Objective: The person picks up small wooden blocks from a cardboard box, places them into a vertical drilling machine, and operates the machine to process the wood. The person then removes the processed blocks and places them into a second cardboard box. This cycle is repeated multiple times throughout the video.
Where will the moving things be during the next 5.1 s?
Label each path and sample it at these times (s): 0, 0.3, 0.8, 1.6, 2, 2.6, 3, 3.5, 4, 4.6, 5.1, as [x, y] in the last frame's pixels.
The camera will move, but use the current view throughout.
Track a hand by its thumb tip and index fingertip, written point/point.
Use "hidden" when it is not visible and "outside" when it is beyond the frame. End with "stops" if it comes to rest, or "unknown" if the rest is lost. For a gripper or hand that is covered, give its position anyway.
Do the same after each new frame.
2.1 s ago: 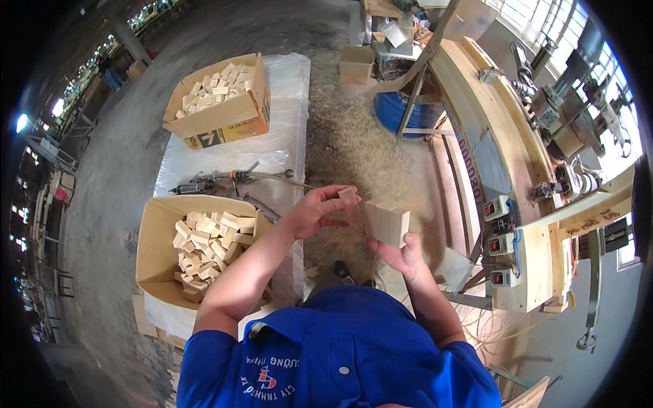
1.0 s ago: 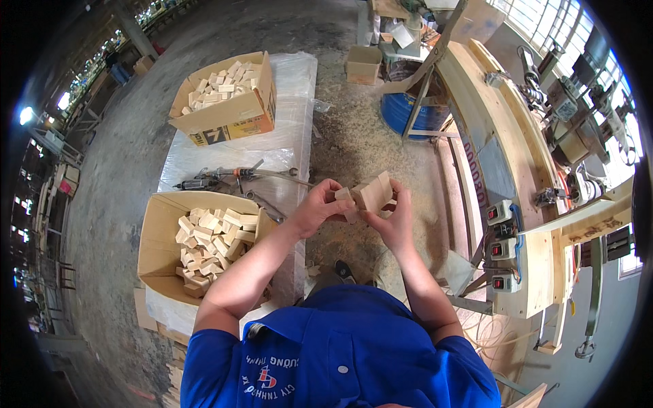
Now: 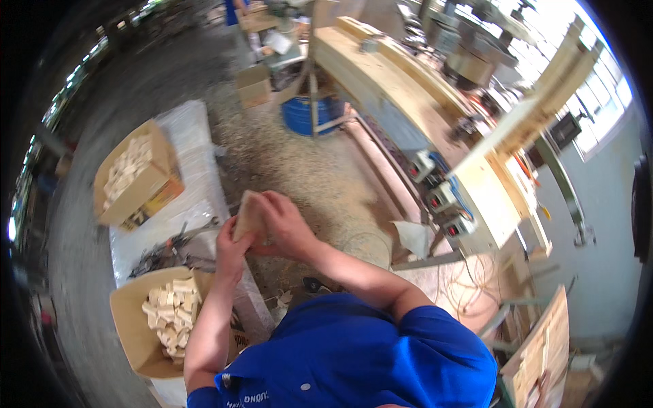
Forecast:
stack of small wooden blocks: [249, 217] [248, 222] [258, 233] [240, 225] [244, 240] [247, 242] [245, 244] [242, 235] [241, 239] [260, 230] [260, 233]
left hand: [255, 232]/[246, 217] [247, 234]/[245, 223] [265, 242]/[256, 225] [242, 218]/[241, 207] [214, 212]/[253, 210] [217, 213]/[254, 214] [218, 214]/[252, 216] [242, 228]/[243, 218] [243, 229]/[237, 217] [257, 231]/[256, 228] [256, 232]/[257, 234]
right hand: [256, 246]/[258, 196] [258, 251]/[249, 203] [272, 263]/[253, 223] [264, 245]/[224, 221] [266, 258]/[230, 217] [271, 262]/[231, 219] [264, 262]/[234, 217] [266, 259]/[232, 226] [265, 265]/[226, 241] [278, 252]/[250, 217] [275, 254]/[250, 220]

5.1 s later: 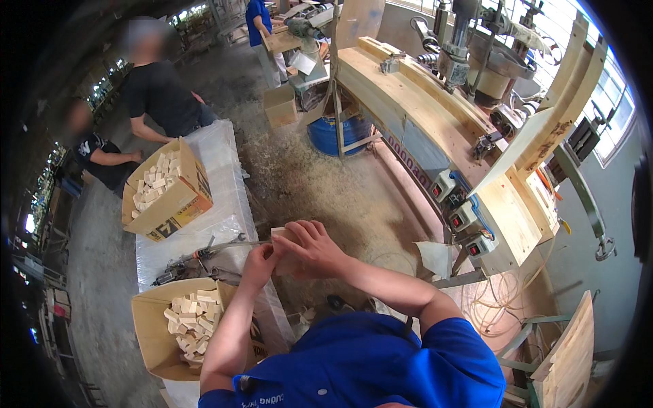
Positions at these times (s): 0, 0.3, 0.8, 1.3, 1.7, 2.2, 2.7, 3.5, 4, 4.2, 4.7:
stack of small wooden blocks: [286, 250] [288, 236] [277, 264] [277, 262] [271, 258] [257, 232] [276, 173] hidden hidden hidden hidden
left hand: [282, 248]/[282, 251] [285, 251]/[285, 249] [255, 231]/[287, 238] [256, 229]/[282, 235] [249, 231]/[278, 232] [271, 245]/[265, 233] [277, 246]/[275, 235] [209, 241]/[204, 238] [211, 242]/[205, 243] [214, 243]/[206, 241] [217, 243]/[207, 241]
right hand: [300, 270]/[276, 237] [296, 260]/[283, 217] [290, 284]/[268, 242] [287, 285]/[265, 238] [286, 277]/[255, 237] [275, 260]/[240, 220] [301, 193]/[258, 152] unknown

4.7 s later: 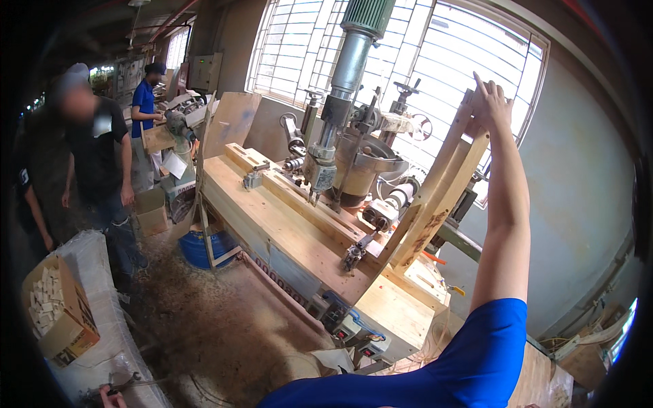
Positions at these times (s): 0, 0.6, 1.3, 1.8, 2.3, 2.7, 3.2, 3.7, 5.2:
right hand: [488, 113]/[473, 69] [471, 117]/[474, 77] [146, 359]/[100, 343] unknown

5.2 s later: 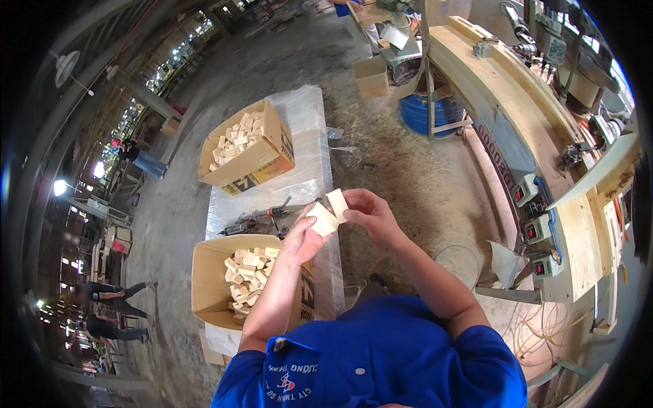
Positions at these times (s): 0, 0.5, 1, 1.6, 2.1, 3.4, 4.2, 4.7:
handful of small wooden blocks: [326, 214] [322, 217] [329, 222] [335, 209] [327, 218] [369, 192] [352, 208] [354, 205]
small pale wooden block: hidden hidden hidden hidden hidden [272, 252] [251, 223] [252, 224]
left hand: [314, 217]/[323, 201] [319, 217]/[318, 200] [328, 218]/[326, 210] [305, 231]/[321, 195] [325, 222]/[326, 200] [277, 246]/[272, 250] [234, 221]/[245, 207] [243, 220]/[257, 202]
right hand: [347, 212]/[341, 197] [335, 224]/[335, 209] [341, 230]/[343, 212] [350, 216]/[352, 194] [340, 230]/[343, 207] [366, 217]/[386, 172] [355, 231]/[368, 183] [356, 229]/[369, 183]

